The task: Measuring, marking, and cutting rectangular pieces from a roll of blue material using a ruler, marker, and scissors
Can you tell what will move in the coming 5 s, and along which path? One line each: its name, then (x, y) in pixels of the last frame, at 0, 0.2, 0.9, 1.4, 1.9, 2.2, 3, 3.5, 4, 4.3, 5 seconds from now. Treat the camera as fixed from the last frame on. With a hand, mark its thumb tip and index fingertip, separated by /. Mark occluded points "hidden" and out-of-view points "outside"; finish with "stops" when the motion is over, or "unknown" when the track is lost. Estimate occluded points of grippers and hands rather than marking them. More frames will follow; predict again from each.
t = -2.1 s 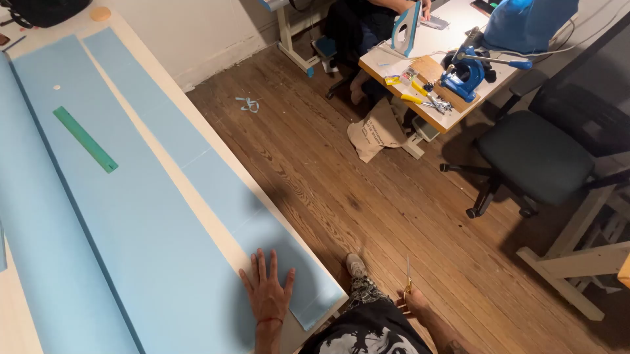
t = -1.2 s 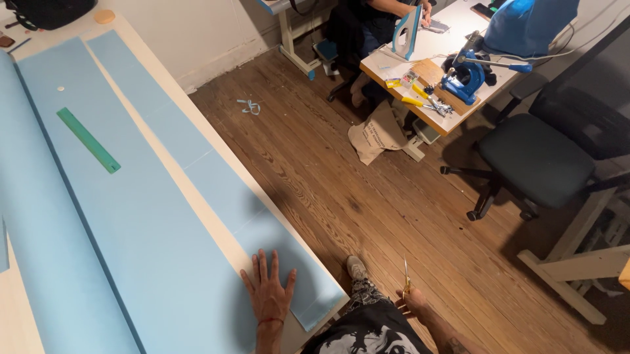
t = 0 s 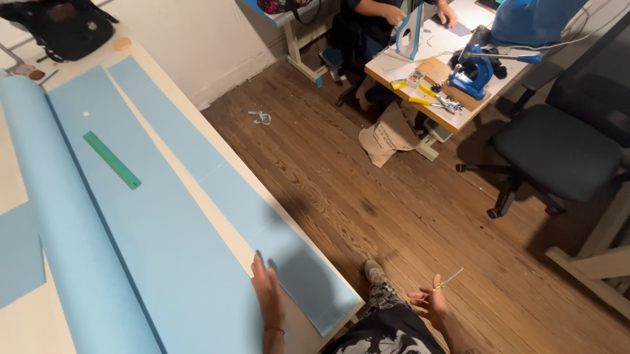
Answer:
gold-handled scissors: (445, 282) (443, 292) (439, 305) (437, 307) (439, 311) (438, 314) (550, 250) (576, 271) (576, 346) (570, 286) (389, 205)
left hand: (268, 270)/(255, 256) (214, 284)/(226, 251) unknown
right hand: (439, 272)/(418, 288) (437, 280)/(419, 291) (423, 302)/(416, 302) (427, 299)/(423, 301) (429, 301)/(424, 306) (429, 303)/(418, 308) (575, 285)/(503, 247) (549, 318)/(512, 315) outside outside/(520, 348) (419, 236)/(417, 239)

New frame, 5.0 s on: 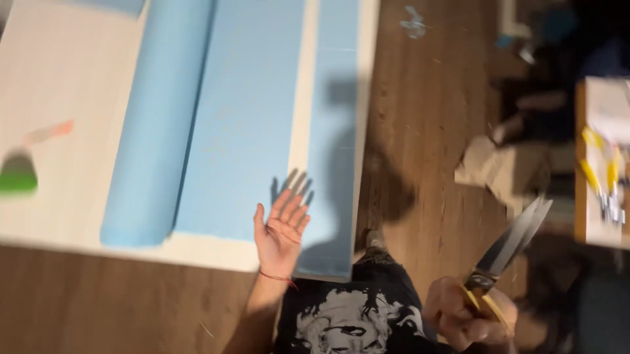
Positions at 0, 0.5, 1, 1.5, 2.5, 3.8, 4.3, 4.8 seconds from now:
gold-handled scissors: (484, 277) (409, 178) (368, 241) (341, 247) (341, 248) (336, 248) (323, 255) (314, 256)
long blue material strip: (333, 128) (333, 128) (298, 162) (292, 179) (285, 187) (285, 187) (284, 191) (282, 191)
left hand: (260, 208)/(289, 193) (309, 265)/(301, 273) (309, 256)/(309, 267) (315, 256)/(293, 264) (314, 258)/(294, 270) stops
right hand: (488, 347)/(469, 328) (437, 219)/(432, 219) (382, 242)/(400, 252) (354, 254)/(374, 260) (356, 258)/(373, 260) (350, 257)/(363, 262) (330, 267)/(344, 272) (320, 265)/(337, 270)

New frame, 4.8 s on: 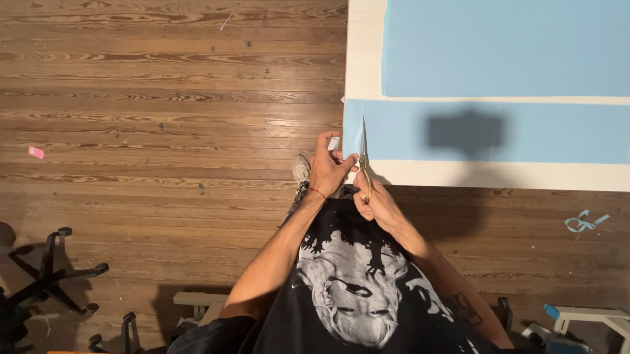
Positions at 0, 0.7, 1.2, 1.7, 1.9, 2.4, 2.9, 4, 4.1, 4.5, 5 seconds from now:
gold-handled scissors: (364, 159) (365, 146) (365, 135) (366, 126) (376, 138) (416, 143) (415, 176) outside outside outside outside
long blue material strip: (489, 132) (491, 131) (493, 131) outside stops
small blue offcut: hidden hidden hidden (348, 129) (338, 128) (369, 145) (376, 176) outside outside outside outside
left hand: (353, 157)/(339, 136) (353, 157)/(338, 136) (354, 157)/(339, 135) (354, 158)/(337, 134) (345, 155)/(329, 134) (354, 171)/(356, 147) (369, 178)/(370, 169) outside outside outside outside
right hand: (359, 169)/(349, 185) (356, 153)/(346, 171) (358, 144)/(349, 164) (361, 142)/(353, 158) (355, 155)/(360, 160) (366, 154)/(392, 154) (374, 184)/(397, 182) (625, 265)/outside outside outside unknown

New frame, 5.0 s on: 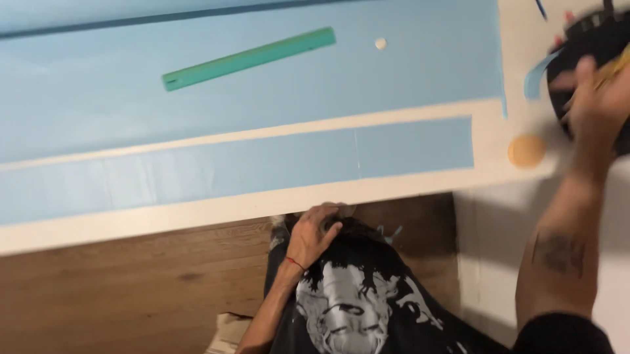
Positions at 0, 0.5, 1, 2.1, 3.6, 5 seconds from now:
gold-handled scissors: (392, 230) (390, 215) (372, 196) (368, 195) (369, 190) (371, 174)
left hand: (339, 221)/(335, 206) (342, 189)/(340, 179) (348, 169)/(351, 175) (365, 169)/(355, 173) stops

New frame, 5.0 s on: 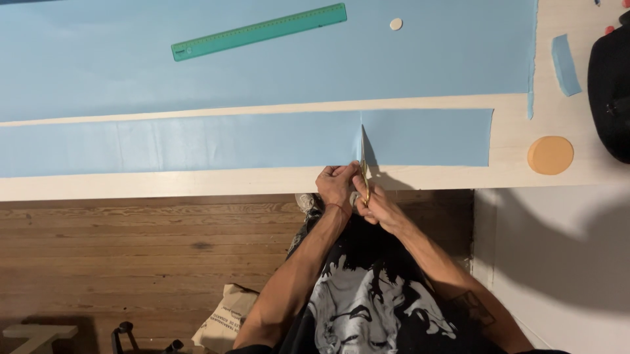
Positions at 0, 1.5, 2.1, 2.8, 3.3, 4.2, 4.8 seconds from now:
gold-handled scissors: (363, 167) (365, 145) (367, 138) (347, 213) (277, 205) (254, 195) (252, 191)
long blue material strip: (246, 142) (245, 142) (235, 141) (169, 139) (169, 139) (171, 148) (166, 148)
left hand: (359, 163)/(351, 167) (357, 165)/(349, 167) (358, 165)/(350, 168) (304, 197)/(298, 191) (233, 178)/(227, 172) (233, 178)/(239, 172) (229, 181)/(236, 176)
right hand: (355, 172)/(348, 195) (357, 147)/(353, 168) (359, 147)/(354, 166) (355, 223)/(360, 241) (279, 214)/(281, 234) (247, 209)/(246, 226) (242, 205)/(241, 221)

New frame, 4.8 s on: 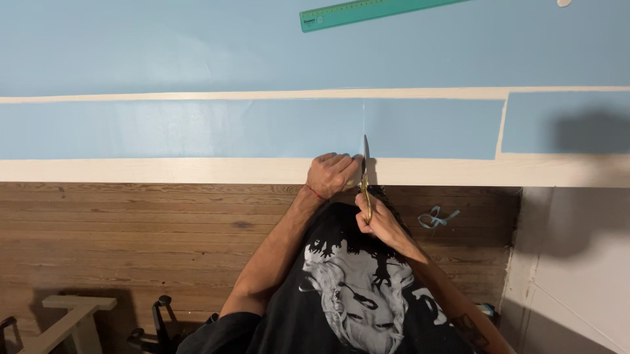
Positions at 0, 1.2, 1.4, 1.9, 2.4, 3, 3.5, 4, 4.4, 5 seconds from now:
gold-handled scissors: (365, 180) (367, 170) (368, 169) (369, 169) (365, 165) (368, 143) (436, 165) (529, 184) outside outside
long blue material strip: (250, 128) (248, 132) (249, 133) (245, 132) (243, 133) (233, 132) (180, 128) stops
blue rectangular piece: hidden hidden hidden hidden hidden hidden (430, 145) (434, 165) (551, 137) (593, 131)
left hand: (358, 171)/(356, 164) (359, 175)/(350, 178) (358, 175)/(351, 178) (362, 177)/(364, 167) (366, 182)/(361, 165) (367, 182)/(365, 166) (379, 185)/(380, 166) (391, 194)/(385, 196) (500, 187)/(493, 186) (536, 159)/(532, 134)
right hand: (359, 195)/(349, 210) (361, 184)/(350, 195) (364, 181)/(352, 194) (364, 177)/(351, 193) (355, 166)/(352, 207) (362, 150)/(352, 169) (413, 171)/(406, 197) (491, 179)/(514, 184) (610, 155)/outside (621, 131)/outside

